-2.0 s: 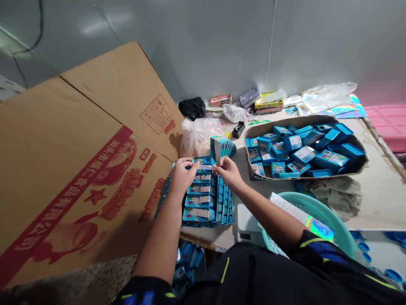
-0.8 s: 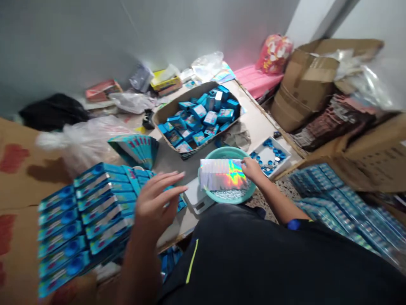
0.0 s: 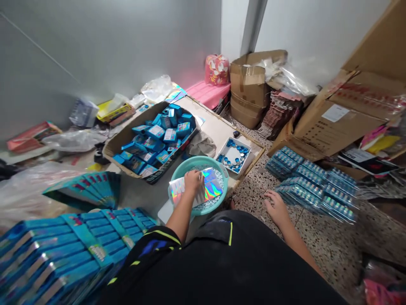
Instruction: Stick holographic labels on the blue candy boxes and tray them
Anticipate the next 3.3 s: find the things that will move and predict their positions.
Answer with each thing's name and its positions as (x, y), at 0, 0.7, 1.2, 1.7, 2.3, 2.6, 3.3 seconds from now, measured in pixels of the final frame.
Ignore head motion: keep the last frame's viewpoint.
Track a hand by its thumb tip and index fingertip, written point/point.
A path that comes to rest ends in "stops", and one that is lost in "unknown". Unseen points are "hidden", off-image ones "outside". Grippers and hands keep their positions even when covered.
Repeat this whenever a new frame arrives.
holographic label sheet: (198, 187) (199, 190) (199, 190) (199, 192) (198, 190) (198, 191) (200, 195)
right hand: (265, 199)/(262, 196) (256, 202)/(252, 199) (257, 199)/(253, 197) (256, 197)/(251, 196) (254, 196)/(250, 195) stops

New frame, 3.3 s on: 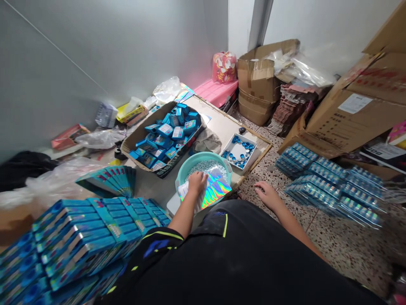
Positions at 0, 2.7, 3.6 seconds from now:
small holographic label: hidden (229, 173) (55, 208)
left hand: (206, 175)/(205, 174) (227, 178)/(220, 169) (48, 221)/(39, 225)
right hand: (256, 189)/(253, 188) (224, 186)/(227, 179) (47, 216)/(59, 200)

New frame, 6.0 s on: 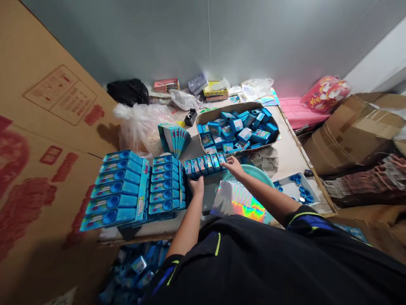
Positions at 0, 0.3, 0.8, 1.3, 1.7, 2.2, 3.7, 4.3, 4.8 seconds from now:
holographic label sheet: (242, 203) (242, 203) (239, 200) (234, 195) (243, 208) (231, 188) (237, 206) stops
left hand: (202, 176)/(191, 171) (204, 175)/(194, 170) (216, 196)/(211, 189) (220, 195)/(219, 190) (237, 199)/(243, 186) (235, 212)/(239, 209) (165, 205)/(166, 207) stops
right hand: (221, 164)/(225, 162) (220, 163)/(224, 159) (239, 174)/(237, 171) (256, 198)/(254, 188) (250, 202)/(246, 198) (251, 192)/(246, 188) (178, 202)/(180, 195) (177, 206)/(183, 201) (176, 208)/(183, 201)

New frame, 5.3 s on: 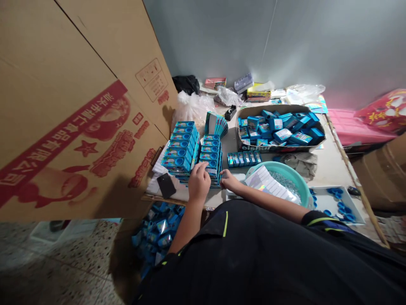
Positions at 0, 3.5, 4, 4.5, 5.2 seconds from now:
holographic label sheet: (271, 186) (297, 206) (307, 203) (276, 187) (276, 187)
small holographic label: hidden hidden hidden (278, 179) (215, 161)
right hand: (220, 179)/(221, 173) (334, 208)/(342, 205) (341, 229)/(352, 228) (270, 180)/(268, 180) (214, 160)/(220, 158)

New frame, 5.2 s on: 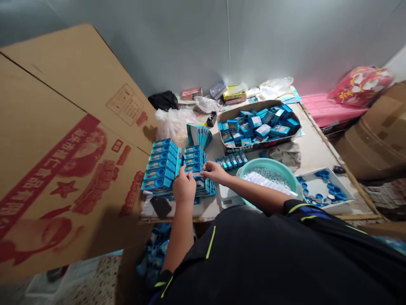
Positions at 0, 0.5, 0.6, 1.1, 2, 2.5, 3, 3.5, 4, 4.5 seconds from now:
holographic label sheet: (266, 184) (266, 184) (266, 184) (266, 184) (269, 183) (268, 179) (264, 174) (266, 169) (272, 178) (272, 178)
small holographic label: hidden hidden hidden hidden hidden hidden hidden hidden (210, 161) (198, 161)
left hand: (190, 173)/(186, 165) (189, 174)/(187, 167) (189, 175)/(186, 166) (198, 185)/(205, 181) (274, 191)/(282, 188) (288, 185)/(296, 183) (288, 184)/(294, 182) (288, 192)/(293, 187) (217, 161)/(206, 156) (196, 158)/(187, 158)
right hand: (198, 173)/(204, 170) (196, 174)/(204, 171) (196, 174)/(204, 171) (234, 173)/(236, 174) (291, 193)/(293, 189) (304, 186)/(294, 185) (299, 182)/(291, 183) (306, 176)/(299, 181) (303, 165)/(307, 155) (202, 161)/(200, 161)

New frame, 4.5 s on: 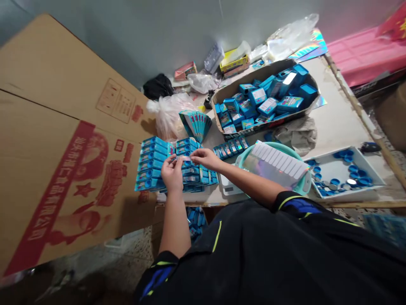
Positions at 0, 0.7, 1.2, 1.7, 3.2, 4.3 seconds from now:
holographic label sheet: hidden hidden hidden (146, 187) (149, 186) (136, 177)
left hand: (181, 156)/(174, 155) (179, 167)/(177, 160) (193, 218)/(198, 223) unknown
right hand: (187, 159)/(188, 158) (191, 163)/(196, 156) (201, 166)/(195, 161) (188, 171)/(187, 167) (219, 179)/(227, 169) (218, 187)/(224, 182)

